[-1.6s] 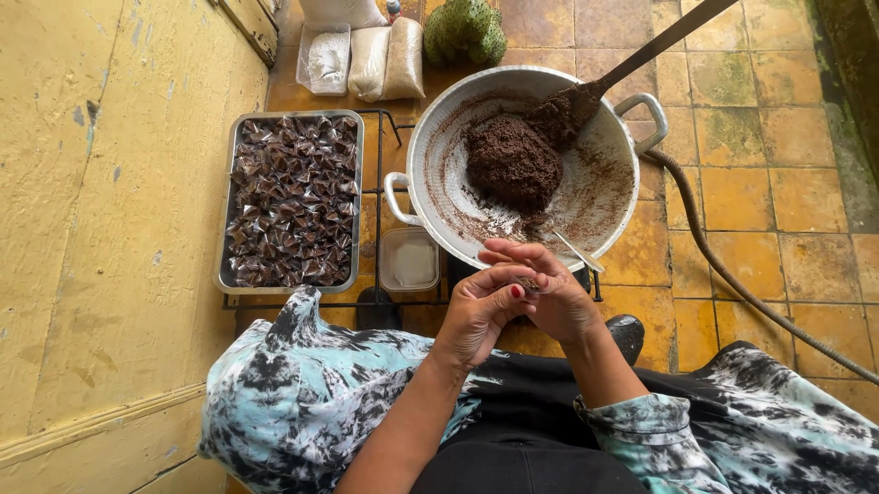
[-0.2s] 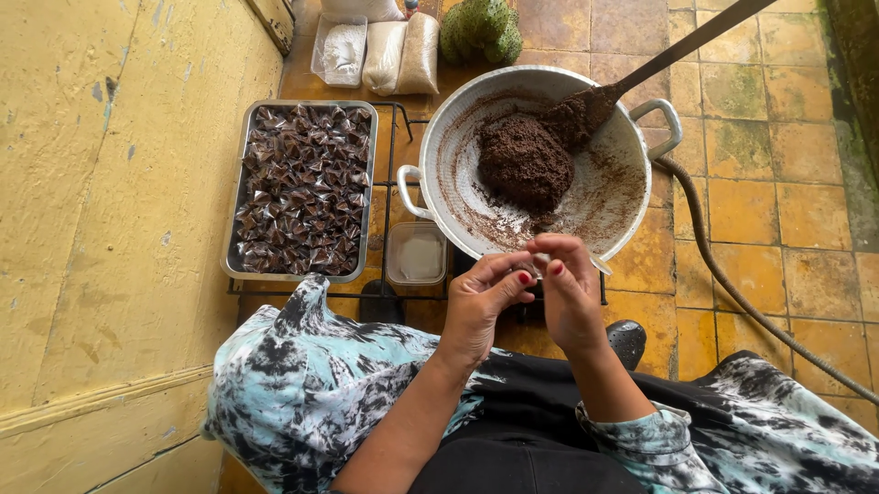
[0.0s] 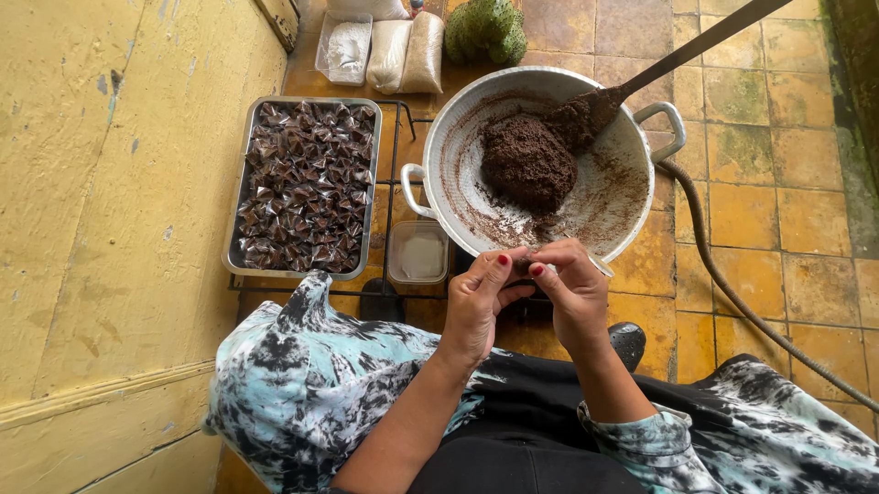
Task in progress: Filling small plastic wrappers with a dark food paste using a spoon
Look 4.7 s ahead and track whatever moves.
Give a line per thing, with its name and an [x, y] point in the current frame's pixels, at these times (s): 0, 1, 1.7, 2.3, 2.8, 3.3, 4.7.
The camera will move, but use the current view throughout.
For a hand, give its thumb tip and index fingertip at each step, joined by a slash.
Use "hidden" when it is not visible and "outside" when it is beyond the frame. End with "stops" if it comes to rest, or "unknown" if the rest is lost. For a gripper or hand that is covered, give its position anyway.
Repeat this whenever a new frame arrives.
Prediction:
small clear plastic wrapper for dark paste: [521, 266] [534, 289] [524, 270] stops
left hand: [507, 256]/[523, 248] [524, 266]/[528, 270] [508, 257]/[512, 249] [513, 261]/[516, 254] stops
right hand: [534, 267]/[536, 257] [542, 268]/[539, 273] [531, 274]/[529, 254] [533, 271]/[535, 257] [536, 271]/[533, 258] [567, 260]/[537, 245] [564, 253]/[532, 243]

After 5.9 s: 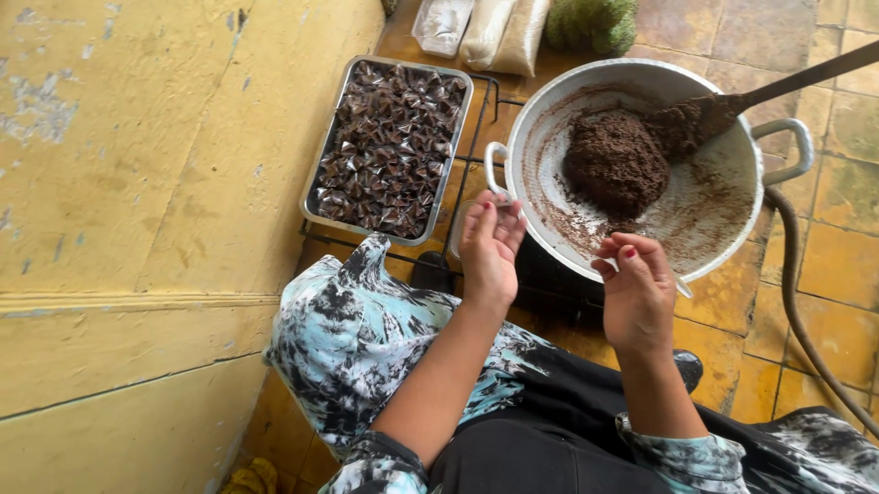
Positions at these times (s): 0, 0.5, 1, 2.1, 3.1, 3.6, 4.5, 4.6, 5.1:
small clear plastic wrapper for dark paste: [503, 209] [373, 169] hidden hidden hidden hidden hidden hidden hidden
small clear plastic wrapper for dark paste: hidden hidden hidden hidden hidden [497, 220] [495, 251] [500, 257] [465, 251]
small metal spoon: [659, 270] [659, 270] hidden [662, 261] [646, 234] [646, 230] [618, 200] [616, 200] [610, 204]
left hand: [488, 204]/[491, 195] [353, 165]/[344, 165] [479, 236]/[477, 222] [478, 220]/[477, 227] [493, 263]/[504, 233] [483, 219]/[502, 206] [471, 274]/[480, 238] [475, 280]/[486, 245] [442, 270]/[451, 235]
right hand: [631, 252]/[620, 236] [618, 250]/[610, 240] [675, 245]/[675, 237] [658, 296]/[662, 278] [642, 251]/[637, 239] [633, 249]/[635, 233] [616, 230]/[616, 218] stops

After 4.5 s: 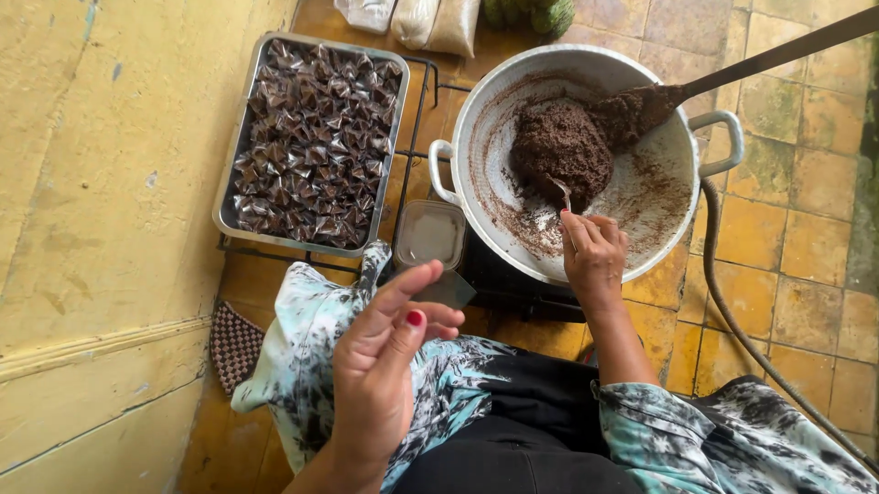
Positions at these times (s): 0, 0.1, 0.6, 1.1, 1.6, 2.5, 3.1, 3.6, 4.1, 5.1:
small clear plastic wrapper for dark paste: [446, 290] [453, 295] [411, 289] [439, 281] [459, 278] [454, 277] [455, 278] [451, 277] [451, 281] [461, 283]
small metal spoon: [567, 200] [565, 201] [561, 202] [566, 209] [558, 237] [574, 229] [562, 222] [589, 212] [591, 213] [573, 229]
left hand: [421, 319]/[428, 276] [426, 326]/[435, 282] [386, 315]/[394, 271] [409, 305]/[419, 266] [429, 301]/[441, 262] [424, 301]/[439, 263] [426, 299]/[441, 262] [420, 301]/[435, 263] [419, 304]/[437, 268] [430, 307]/[445, 282]
right hand: [564, 226]/[563, 214] [559, 225]/[560, 215] [560, 224]/[562, 214] [571, 232]/[571, 220] [562, 246]/[559, 231] [574, 240]/[574, 234] [566, 237]/[562, 233] [592, 229]/[592, 219] [588, 234]/[591, 225] [576, 237]/[578, 234]

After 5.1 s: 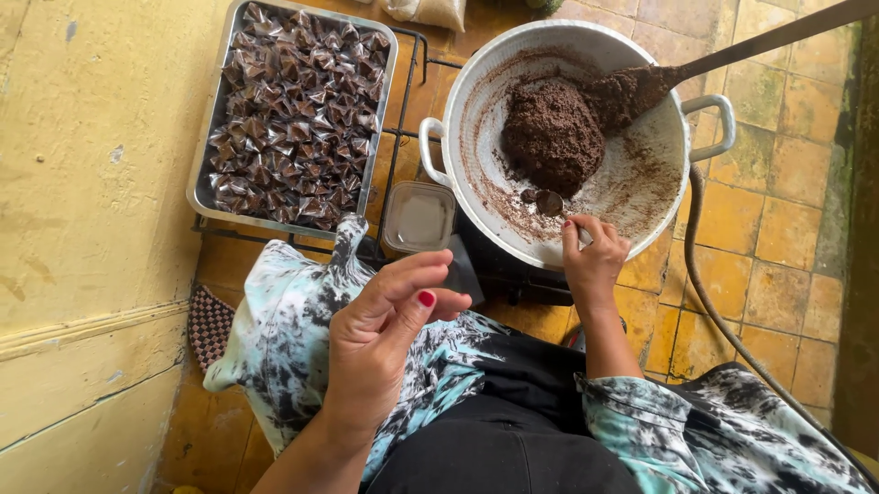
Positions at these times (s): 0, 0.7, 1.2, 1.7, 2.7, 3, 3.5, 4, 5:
small clear plastic wrapper for dark paste: [461, 274] [472, 254] [494, 206] [501, 209] [497, 216] [492, 209] [488, 208] [487, 207] [512, 242]
small metal spoon: [564, 215] [567, 216] [684, 198] [585, 223] [575, 231] [576, 233] [569, 233] [580, 224] [616, 237]
left hand: [428, 300]/[444, 274] [443, 269]/[457, 244] [501, 216]/[497, 174] [506, 231]/[489, 183] [495, 235]/[478, 190] [491, 228]/[473, 184] [486, 226]/[467, 183] [484, 224]/[468, 182] [495, 231]/[499, 217]
right hand: [567, 223]/[569, 221] [571, 216]/[559, 217] [635, 225]/[633, 192] [593, 247]/[588, 218] [582, 247]/[585, 224] [592, 246]/[588, 221] [582, 245]/[576, 221] [592, 241]/[586, 217] [536, 250]/[533, 225]

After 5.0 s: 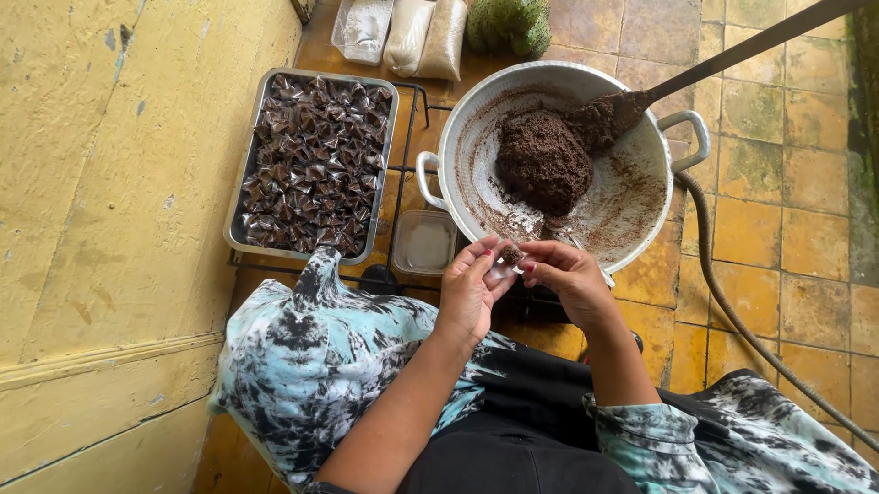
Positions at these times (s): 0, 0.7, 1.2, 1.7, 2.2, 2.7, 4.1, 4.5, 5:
small clear plastic wrapper for dark paste: [505, 261] [509, 258] [523, 270] [519, 268] [521, 268] [525, 271] [537, 298] [522, 272] [528, 295]
left hand: [489, 252]/[493, 239] [496, 255]/[503, 246] [532, 284]/[533, 250] [524, 270]/[523, 251] [520, 272]/[521, 256] [520, 276]/[525, 260] [538, 296]/[538, 277] [510, 264]/[522, 253] [518, 276]/[525, 270]
right hand: [527, 266]/[524, 244] [536, 260]/[518, 246] [551, 269]/[544, 255] [542, 274]/[547, 270] [537, 281]/[544, 278] [567, 274]/[575, 264] [550, 286]/[525, 241] [527, 281]/[536, 267] [544, 273]/[542, 273]

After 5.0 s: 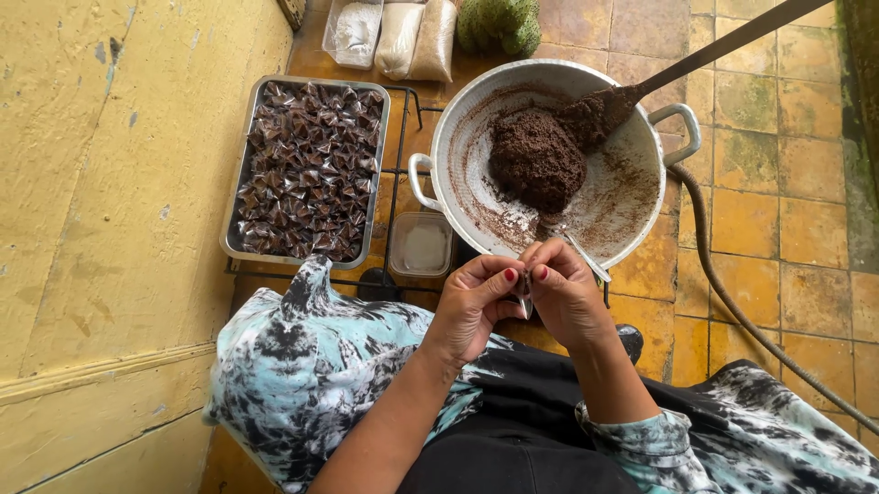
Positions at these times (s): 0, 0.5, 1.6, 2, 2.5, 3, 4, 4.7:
small clear plastic wrapper for dark paste: [523, 291] [523, 284] [523, 265] stops
right hand: [538, 268]/[537, 269] [537, 263]/[533, 270] [534, 267]/[533, 254] [539, 266]/[535, 259] [565, 250]/[534, 236] [541, 260]/[537, 258] [540, 271]/[536, 267] [540, 258]/[534, 257]

